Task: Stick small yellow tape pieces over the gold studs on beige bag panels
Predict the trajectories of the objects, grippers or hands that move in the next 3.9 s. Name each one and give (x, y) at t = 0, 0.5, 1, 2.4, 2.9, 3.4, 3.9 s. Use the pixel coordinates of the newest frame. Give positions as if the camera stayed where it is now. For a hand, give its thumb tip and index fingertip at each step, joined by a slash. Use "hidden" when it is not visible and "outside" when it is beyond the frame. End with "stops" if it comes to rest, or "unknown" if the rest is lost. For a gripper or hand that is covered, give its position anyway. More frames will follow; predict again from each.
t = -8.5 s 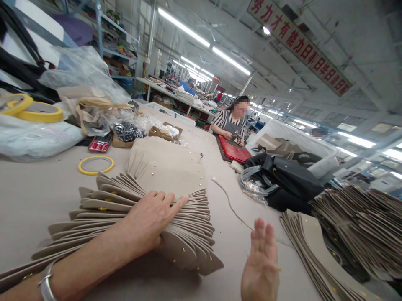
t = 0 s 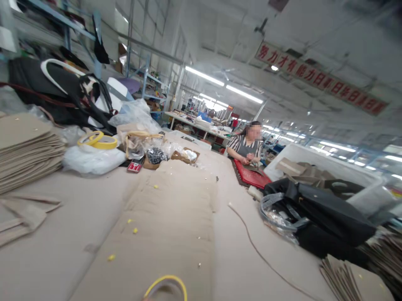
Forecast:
thin yellow tape roll: hidden hidden (180, 268) (170, 278) (170, 270) (168, 279) (165, 283)

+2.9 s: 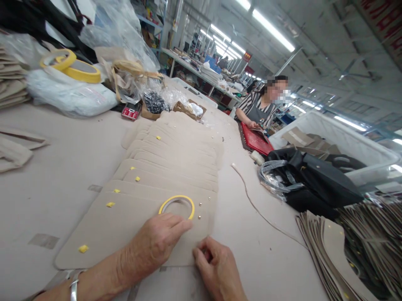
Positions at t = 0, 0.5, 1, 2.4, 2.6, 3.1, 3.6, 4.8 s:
thin yellow tape roll: (177, 212) (176, 221) (172, 222) (172, 219) (172, 220) (173, 217) (172, 214) hidden
beige bag panel: (133, 238) (133, 238) (133, 238) (133, 238) (133, 238) (133, 238) (121, 247) hidden
small yellow tape piece: hidden hidden hidden (197, 218) (196, 229) (192, 259) stops
left hand: (181, 229)/(192, 227) (181, 239)/(194, 223) (183, 236)/(186, 248) (183, 243)/(180, 246) (182, 244)/(180, 246) (177, 236)/(180, 243) (177, 232)/(186, 236) unknown
right hand: (199, 248)/(197, 255) (197, 241)/(188, 236) (198, 239)/(191, 245) (203, 225)/(199, 226) (201, 218)/(197, 223) (207, 216)/(204, 211) (206, 238)/(206, 250) unknown

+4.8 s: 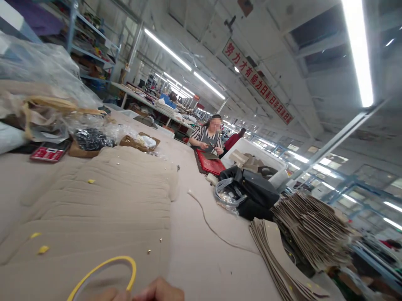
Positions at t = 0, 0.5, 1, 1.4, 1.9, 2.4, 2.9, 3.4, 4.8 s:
thin yellow tape roll: hidden (100, 297) (102, 296) outside (89, 300) (96, 298) (101, 293) (120, 268) (94, 300)
small yellow tape piece: hidden hidden hidden (140, 298) outside outside stops

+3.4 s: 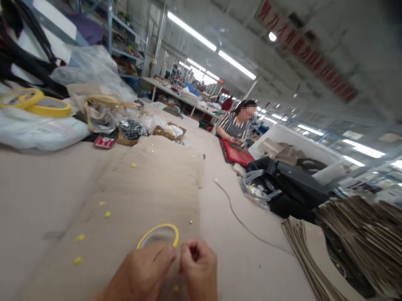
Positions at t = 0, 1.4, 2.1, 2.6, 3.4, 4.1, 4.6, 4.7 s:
thin yellow tape roll: (158, 242) (141, 261) (151, 257) (151, 256) (151, 250) (151, 252) (157, 247) (157, 247)
small yellow tape piece: hidden hidden hidden hidden hidden (181, 269) (178, 278) (172, 279)
left hand: (162, 264)/(169, 276) (154, 273)/(160, 280) (164, 277)/(177, 253) (163, 271)/(162, 286) (159, 267)/(162, 276) (162, 266)/(163, 277) (164, 263)/(178, 255) (166, 264)/(180, 249)
right hand: (186, 247)/(182, 257) (182, 250)/(179, 257) (175, 273)/(168, 270) (177, 274)/(171, 280) (187, 271)/(188, 282) (191, 277)/(186, 282) (186, 274)/(181, 280) (188, 267)/(182, 269)

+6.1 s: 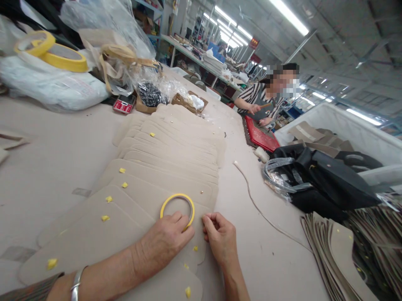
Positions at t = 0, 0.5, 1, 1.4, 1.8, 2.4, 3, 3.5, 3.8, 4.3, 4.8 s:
thin yellow tape roll: (177, 212) (176, 215) (171, 209) (174, 214) (172, 215) (169, 201) (168, 202) (168, 203) (168, 199) (175, 208) (172, 204)
small yellow tape piece: hidden (204, 217) hidden hidden hidden (189, 250) stops
left hand: (187, 232)/(185, 238) (184, 233)/(183, 239) (180, 223)/(184, 228) (187, 230)/(199, 213) (182, 229)/(184, 236) (179, 215)/(179, 219) (176, 218)/(178, 222) (176, 217)/(179, 222) (178, 215)/(179, 220) (186, 226)/(197, 209) (184, 218)/(181, 228)
right hand: (205, 217)/(202, 221) (208, 221)/(205, 224) (202, 220)/(198, 227) (200, 234)/(193, 225) (197, 234)/(187, 238) (199, 215)/(198, 221) (194, 219)/(193, 227) (198, 222)/(194, 225) (196, 216)/(193, 223) (198, 227)/(190, 219) (196, 220)/(190, 223)

